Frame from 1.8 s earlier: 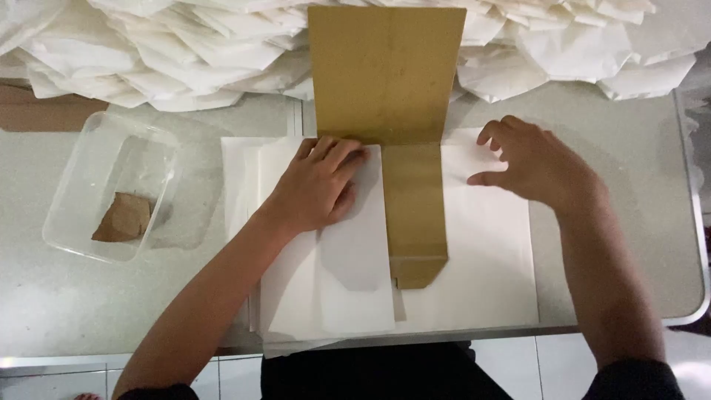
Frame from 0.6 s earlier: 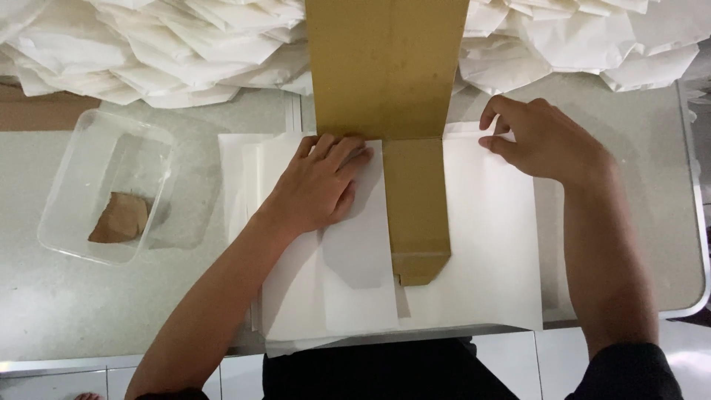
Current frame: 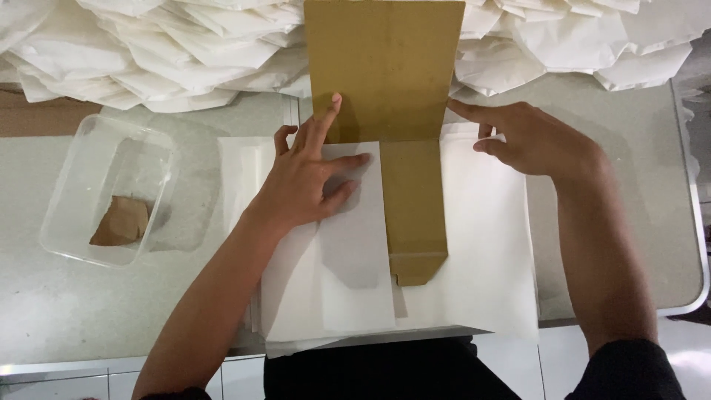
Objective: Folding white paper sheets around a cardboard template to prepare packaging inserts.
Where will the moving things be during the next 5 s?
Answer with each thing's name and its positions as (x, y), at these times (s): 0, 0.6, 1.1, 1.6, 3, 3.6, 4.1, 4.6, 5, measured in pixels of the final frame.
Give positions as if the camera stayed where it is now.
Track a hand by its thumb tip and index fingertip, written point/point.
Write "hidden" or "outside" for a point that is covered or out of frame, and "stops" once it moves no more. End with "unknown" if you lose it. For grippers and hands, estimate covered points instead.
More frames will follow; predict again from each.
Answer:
tan cardboard folding template: (384, 111) (385, 113) (385, 102) (385, 95) (384, 98) (383, 90) (378, 98) stops
white paper sheet: (422, 238) (426, 239) (390, 243) (388, 241) (388, 245) (381, 237) stops
left hand: (353, 183)/(367, 167) (356, 188)/(370, 165) (365, 184)/(373, 162) (356, 185)/(359, 159) (329, 109)/(324, 77) (325, 106)/(328, 97) (317, 167)/(323, 160) (329, 198)/(329, 179) (334, 289)/(337, 233)
right hand: (472, 142)/(451, 100) (473, 138)/(464, 99) (404, 159)/(392, 142) (406, 188)/(390, 175) (380, 211)/(365, 175) (383, 203)/(366, 166) (383, 208)/(374, 163) (376, 185)/(364, 163) (376, 183)/(364, 160)

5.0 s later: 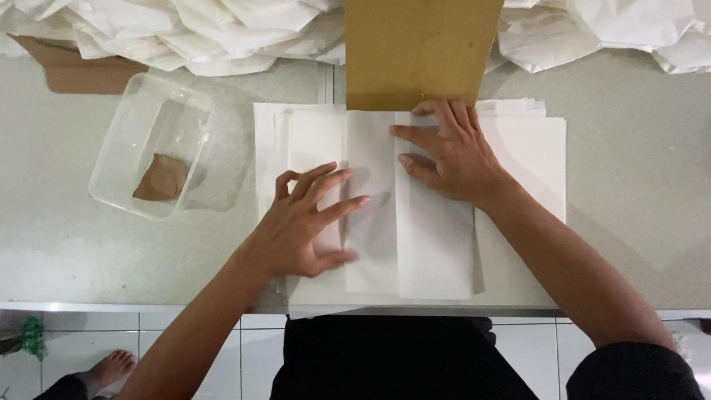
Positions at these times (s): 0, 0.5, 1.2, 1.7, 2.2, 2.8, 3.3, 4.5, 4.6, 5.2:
tan cardboard folding template: (416, 64) (416, 64) (416, 64) (416, 64) (416, 64) (416, 64) (417, 115) (417, 123) (416, 135) (410, 147)
white paper sheet: (409, 206) (422, 211) (409, 213) (413, 209) (411, 212) (419, 218) (418, 232) (418, 238) (426, 252) (408, 261)
left hand: (358, 258)/(365, 203) (412, 238)/(408, 191) (432, 169)/(443, 150) (432, 167)/(434, 149) (432, 164)/(435, 142) (417, 204)/(423, 168) (417, 202)/(422, 169) (419, 200)/(419, 169) (420, 230)/(420, 205) (388, 228)/(373, 159)
right hand: (407, 157)/(396, 134) (410, 152)/(404, 116) (468, 154)/(495, 116) (461, 245)/(494, 191) (455, 313)/(477, 225) (495, 65)/(527, 19) (497, 141)/(502, 129) (497, 171)/(507, 161) (488, 195)/(498, 188) (456, 173)/(475, 130)

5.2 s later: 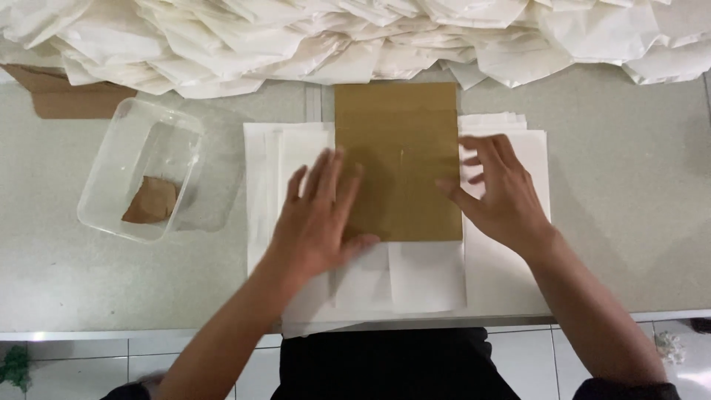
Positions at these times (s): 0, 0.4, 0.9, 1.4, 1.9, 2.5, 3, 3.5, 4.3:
tan cardboard folding template: (398, 162) (402, 158) (435, 177) (412, 235) (420, 233) (409, 232) (400, 236) (390, 225) (390, 232)
white paper sheet: (400, 274) (402, 277) (594, 161) (430, 111) (435, 112) (415, 112) (395, 119) (380, 98) (348, 101)
left hand: (379, 243)/(362, 175) (379, 245)/(350, 165) (241, 224)/(269, 149) (345, 176)/(354, 178) (362, 156)/(356, 168) (354, 91)/(346, 102) (363, 113)/(341, 112) (344, 150)/(325, 121) (442, 140)/(433, 128)
right hand: (442, 187)/(459, 145) (446, 136)/(466, 111) (471, 125)/(418, 99) (342, 304)/(355, 272) (349, 294)/(365, 259) (346, 294)/(357, 261) (349, 303)/(344, 270) (448, 107)/(497, 87) (444, 153)/(452, 168)

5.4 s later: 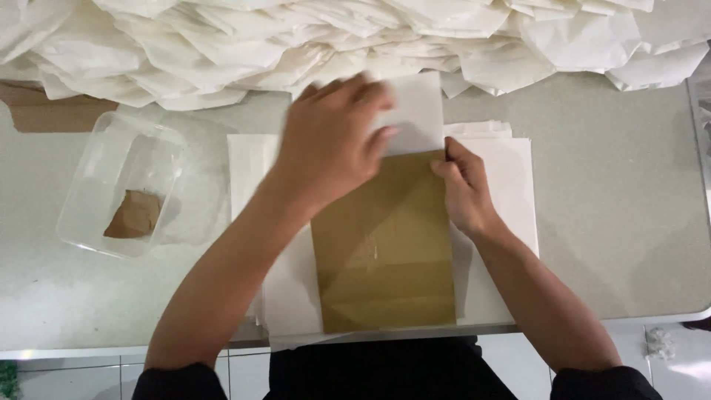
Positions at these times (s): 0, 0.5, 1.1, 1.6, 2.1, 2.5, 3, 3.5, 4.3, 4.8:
white paper sheet: (402, 113) (376, 123) (372, 126) (373, 131) (377, 147) (371, 151) (382, 152) (391, 155) (393, 159) (391, 164)
left hand: (383, 133)/(386, 109) (334, 172)/(320, 160) (347, 160)/(330, 143) (345, 161)/(334, 152) (342, 169)/(349, 171) (347, 183)/(339, 184) (342, 179)/(343, 181) (357, 161)/(371, 136) (366, 152)/(386, 134) (394, 200)/(396, 137)
right hand: (437, 167)/(428, 174) (429, 163)/(438, 144) (404, 142)/(417, 135) (413, 154)/(419, 145) (407, 166)/(399, 165) (387, 188)/(375, 189) (388, 202)/(375, 205) (383, 214)/(375, 212) (380, 247)/(375, 232) (405, 187)/(410, 167)

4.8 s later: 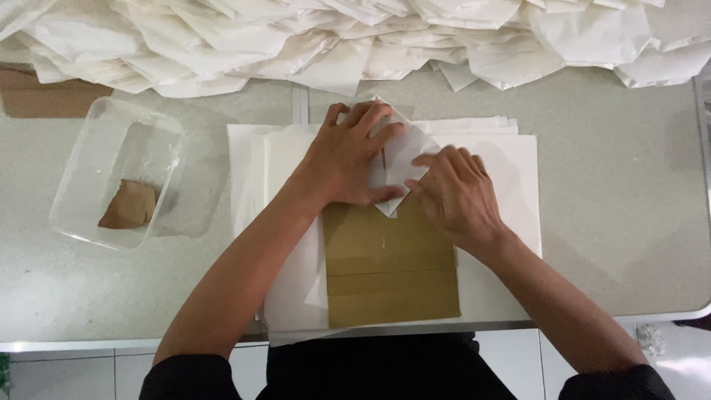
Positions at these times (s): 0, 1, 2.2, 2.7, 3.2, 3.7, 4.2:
white paper sheet: (397, 159) (401, 161) (380, 168) (374, 172) (361, 161) (381, 159) (382, 151)
left hand: (399, 196)/(402, 131) (403, 199)/(407, 127) (367, 151)/(371, 121) (368, 156)/(366, 103) (344, 198)/(334, 160) (370, 196)/(362, 192) (366, 150)/(350, 110)
right hand: (410, 183)/(416, 162) (409, 178)/(425, 145) (384, 149)/(371, 126) (378, 146)/(367, 104) (373, 145)/(365, 107) (389, 133)/(384, 129) (392, 144)/(394, 106)

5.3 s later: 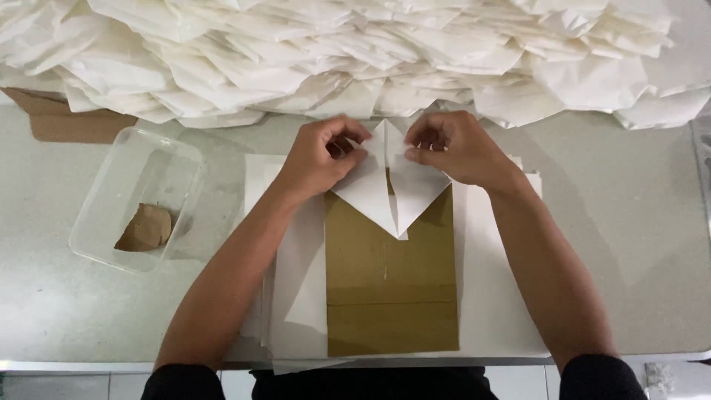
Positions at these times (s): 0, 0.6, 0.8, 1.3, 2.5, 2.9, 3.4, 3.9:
white paper sheet: (389, 180) (386, 194) (386, 196) (384, 203) (382, 198) (384, 197) (385, 199) (387, 202)
left hand: (364, 155)/(367, 139) (361, 154)/(370, 152) (362, 155)/(369, 150) (362, 157)/(366, 160) (366, 167)/(370, 165) (359, 167)/(375, 166) (384, 194)/(365, 188) (380, 196)/(366, 182)
right hand: (410, 156)/(403, 143) (404, 165)/(396, 158) (391, 168)/(384, 155) (390, 178)/(387, 180) (401, 198)/(395, 184) (396, 199)/(394, 179) (398, 202)/(393, 181) (397, 207)/(395, 187)

